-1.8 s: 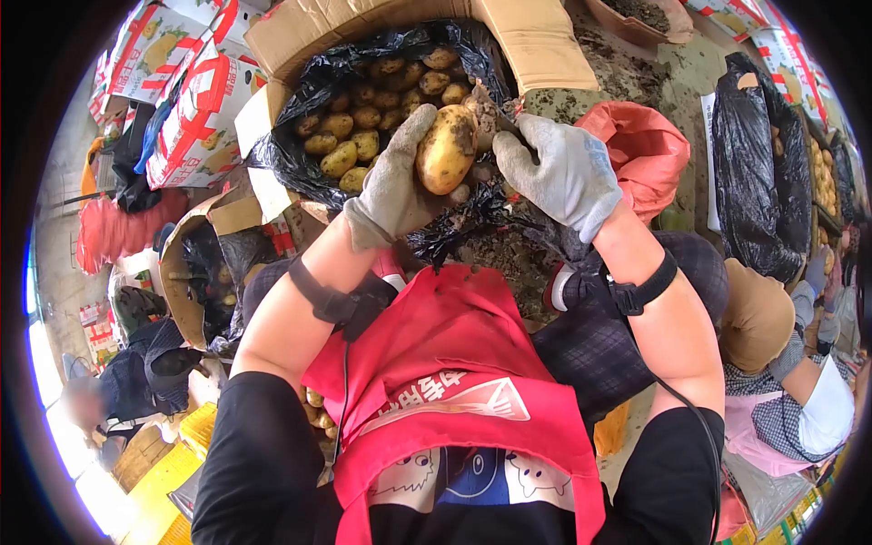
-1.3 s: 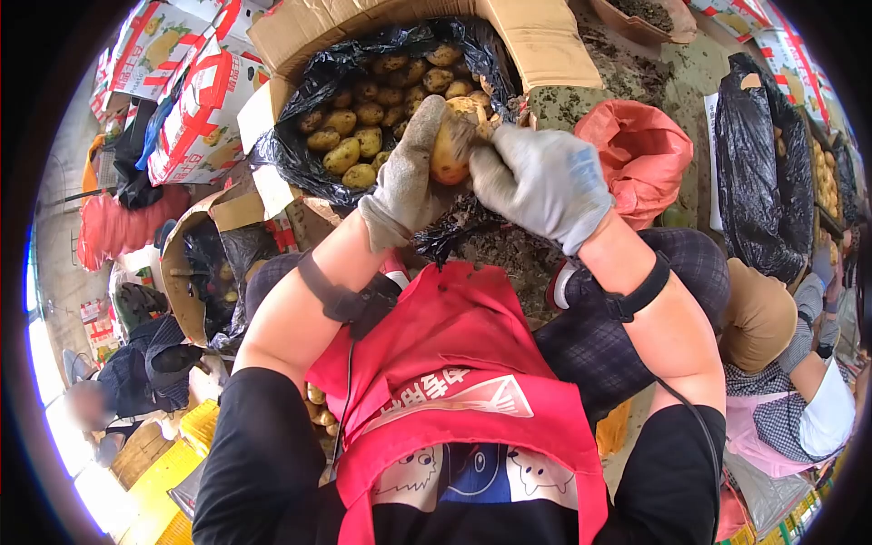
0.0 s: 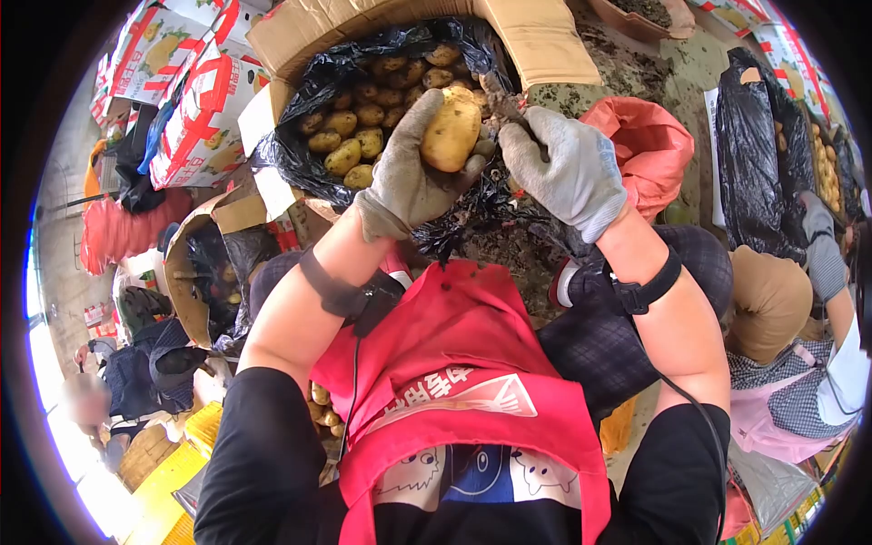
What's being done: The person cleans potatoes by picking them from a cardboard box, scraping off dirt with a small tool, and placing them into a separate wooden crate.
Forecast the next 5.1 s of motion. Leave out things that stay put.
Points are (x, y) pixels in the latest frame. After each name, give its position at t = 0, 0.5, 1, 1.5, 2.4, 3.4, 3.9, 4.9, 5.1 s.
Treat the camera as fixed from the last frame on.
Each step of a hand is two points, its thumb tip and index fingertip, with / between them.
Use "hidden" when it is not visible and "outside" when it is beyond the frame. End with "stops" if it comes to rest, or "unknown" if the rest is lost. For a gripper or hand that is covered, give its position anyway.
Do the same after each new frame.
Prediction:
muddy scraper tool: (503, 108) (444, 189) (493, 156) (497, 130) (385, 268) (491, 187) (453, 186) (520, 92) (527, 80)
oval yellow potato: (451, 132) (440, 142) (211, 358) (215, 378) (328, 297) (279, 404) hidden hidden hidden
left hand: (416, 92)/(471, 102) (407, 112)/(465, 121) (219, 351)/(215, 344) (209, 376)/(213, 353) (279, 281)/(337, 266) (264, 398)/(276, 386) (339, 404)/(350, 399) (336, 109)/(343, 107) (385, 163)/(391, 139)
right hand: (501, 136)/(518, 141) (458, 194)/(489, 188) (498, 187)/(509, 170) (503, 151)/(511, 152) (404, 290)/(428, 281) (494, 195)/(497, 209) (457, 190)/(469, 212) (531, 113)/(536, 124) (528, 99)/(549, 109)

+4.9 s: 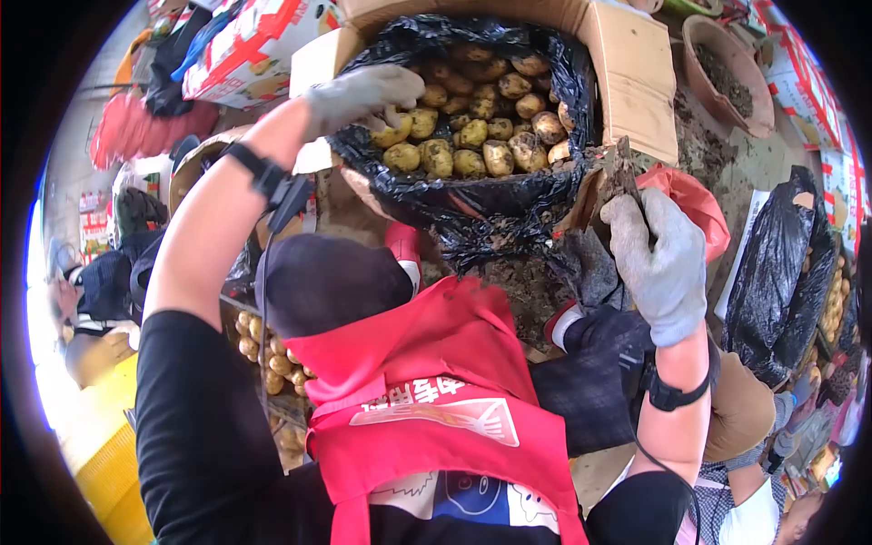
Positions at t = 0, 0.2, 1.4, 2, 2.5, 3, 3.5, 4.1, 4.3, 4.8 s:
muddy scraper tool: (623, 177) (632, 164) (579, 207) (591, 175) (550, 225) (520, 235) (586, 193) (563, 203) (581, 199) (509, 243)
dirt-spotted yellow potato: hidden hidden (530, 213) (537, 195) (534, 195) (536, 190) (531, 187) (530, 196) (537, 202) (534, 186)
left hand: (415, 94)/(418, 90) (436, 155)/(447, 130) (542, 241)/(551, 158) (514, 147)/(555, 164) (514, 150)/(549, 167) (519, 144)/(557, 173) (509, 142)/(553, 167) (512, 147)/(557, 182) (523, 147)/(568, 184) (515, 147)/(552, 171)
right hand: (625, 206)/(622, 214) (626, 186)/(640, 205) (571, 232)/(586, 239) (592, 200)/(601, 213) (568, 241)/(582, 244) (544, 250)/(566, 255) (576, 229)/(588, 235) (562, 230)/(579, 242) (573, 219)/(585, 232) (531, 251)/(554, 251)

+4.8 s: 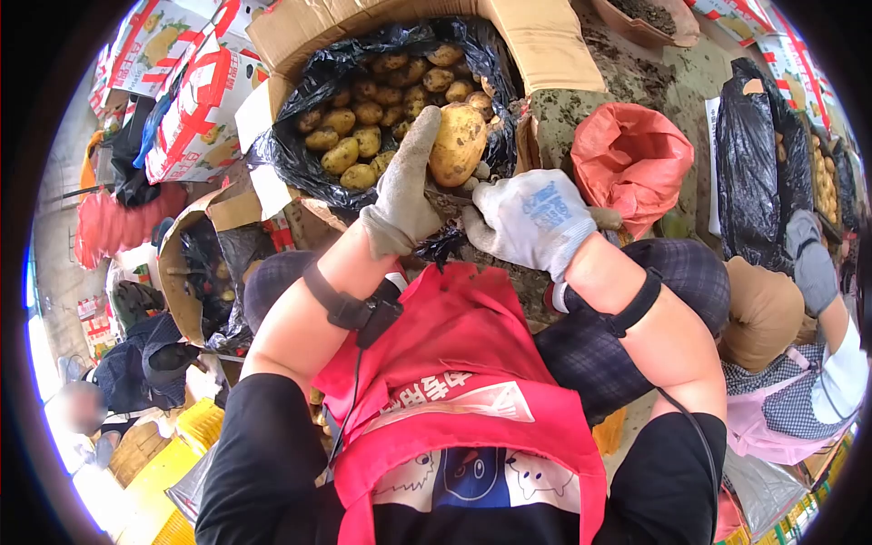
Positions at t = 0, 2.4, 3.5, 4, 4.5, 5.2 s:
muddy scraper tool: (451, 203) (493, 144) (502, 103) (494, 87) (497, 126) (501, 117)
large long yellow potato: hidden hidden hidden (387, 105) (447, 154) (446, 129)
left hand: (425, 115)/(469, 126) (214, 327)/(206, 310) (350, 156)/(358, 143) (378, 100)/(390, 95) (399, 135)/(454, 132) (411, 127)/(449, 106)
right hand: (472, 202)/(498, 197) (497, 175)/(514, 172) (522, 124)/(522, 104) (504, 109)/(526, 125) (499, 154)/(515, 163) (500, 128)/(523, 147)

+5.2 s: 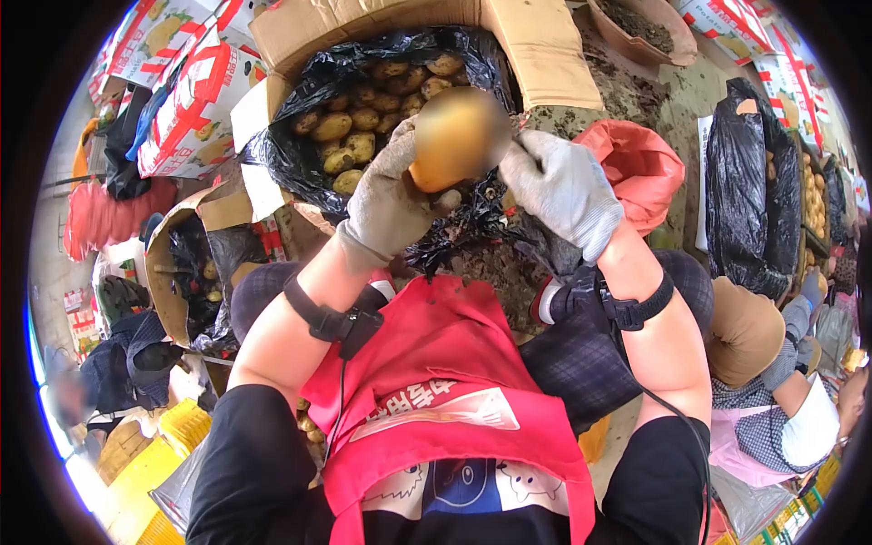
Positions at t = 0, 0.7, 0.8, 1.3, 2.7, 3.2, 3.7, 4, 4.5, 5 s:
muddy scraper tool: (504, 134) (480, 146) (489, 139) (530, 129) (531, 174) (562, 107) (532, 96) (537, 97) (508, 142) (490, 158)
large long yellow potato: (450, 143) (442, 146) (438, 150) (374, 161) hidden hidden hidden hidden hidden hidden
plump muddy yellow potato: hidden hidden hidden hidden hidden hidden hidden (443, 144) (462, 167) (466, 157)
left hand: (417, 139)/(453, 120) (396, 125)/(450, 128) (397, 126)/(454, 129) (336, 137)/(405, 142) (113, 396)/(105, 363) (403, 118)/(396, 114) (426, 167)/(441, 138) (444, 159)/(437, 130) (446, 171)/(477, 139) (474, 183)/(469, 112)
right hand: (504, 146)/(523, 164) (486, 174)/(511, 185) (492, 163)/(518, 175) (522, 149)/(529, 143) (524, 200)/(530, 200) (556, 137)/(568, 144) (533, 118)/(544, 118) (538, 123)/(557, 130) (514, 172)/(533, 178) (496, 178)/(519, 187)

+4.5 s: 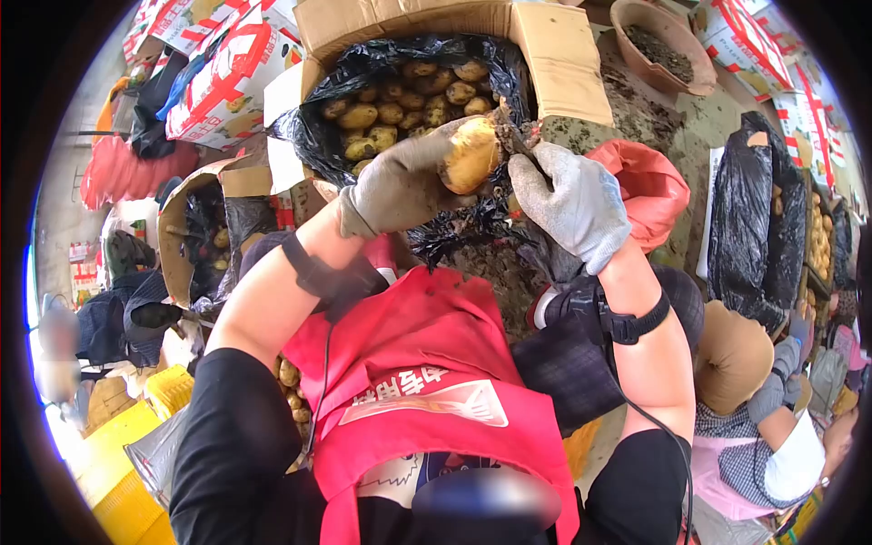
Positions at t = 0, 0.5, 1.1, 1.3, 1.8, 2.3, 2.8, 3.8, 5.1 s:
muddy scraper tool: (514, 136) (498, 152) (480, 183) (522, 139) (519, 135) (465, 188) (532, 122) (514, 130) (456, 191)
plump muddy yellow potato: (471, 154) (477, 149) (489, 152) (483, 150) (479, 144) (462, 141) (469, 144) (467, 153) (463, 153)
left hand: (456, 154)/(487, 133) (481, 173)/(484, 110) (487, 178)/(489, 115) (485, 173)/(479, 116) (470, 138)/(485, 126) (454, 143)/(472, 123) (453, 140)/(481, 119) (446, 117)/(492, 140) (449, 119)/(490, 141)
right hand: (516, 163)/(534, 172) (501, 169)/(522, 182) (485, 194)/(509, 202) (522, 158)/(541, 177) (515, 157)/(534, 174) (477, 198)/(500, 201) (523, 148)/(542, 161) (509, 156)/(522, 168) (463, 206)/(492, 207)

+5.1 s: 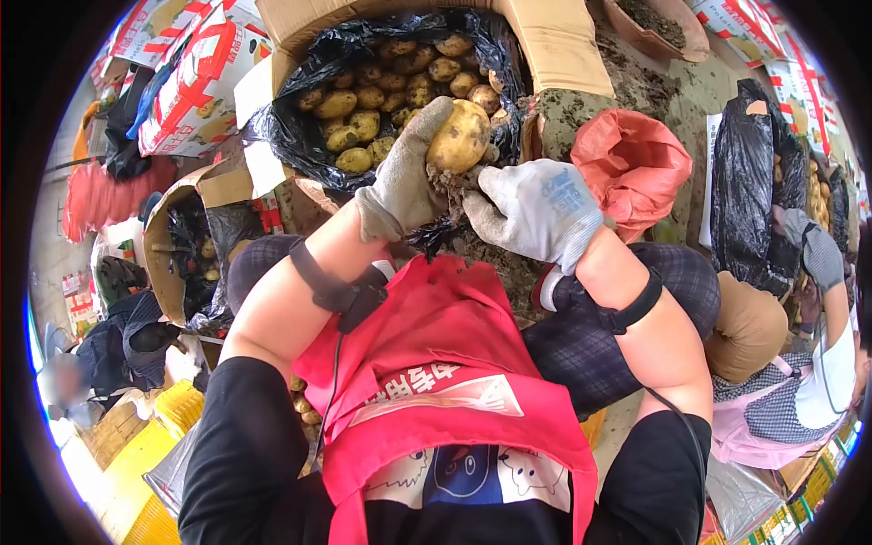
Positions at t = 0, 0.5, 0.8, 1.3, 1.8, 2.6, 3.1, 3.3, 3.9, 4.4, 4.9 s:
muddy scraper tool: (456, 183) (458, 180) (494, 137) (519, 109) (522, 109) (505, 147) (488, 137) (508, 129) (586, 100) (581, 77) (569, 77)
plump muddy yellow potato: (459, 138) (463, 138) (458, 137) (454, 136) (416, 169) (201, 448) outside hidden hidden hidden hidden
left hand: (441, 100)/(488, 122) (443, 102)/(488, 121) (431, 102)/(479, 114) (423, 93)/(484, 114) (401, 106)/(496, 177) (185, 447)/(188, 431) (154, 534)/(147, 520) (129, 465)/(120, 459) (331, 149)/(350, 129) (348, 106)/(356, 94) (353, 104)/(353, 85)
right hand: (465, 199)/(497, 196) (471, 196)/(500, 196) (495, 157)/(518, 168) (515, 140)/(531, 147) (516, 144)/(531, 153) (500, 166)/(504, 178) (491, 154)/(503, 176) (484, 168)/(499, 177) (583, 132)/(585, 143) (570, 105)/(580, 100) (559, 105)/(574, 104)

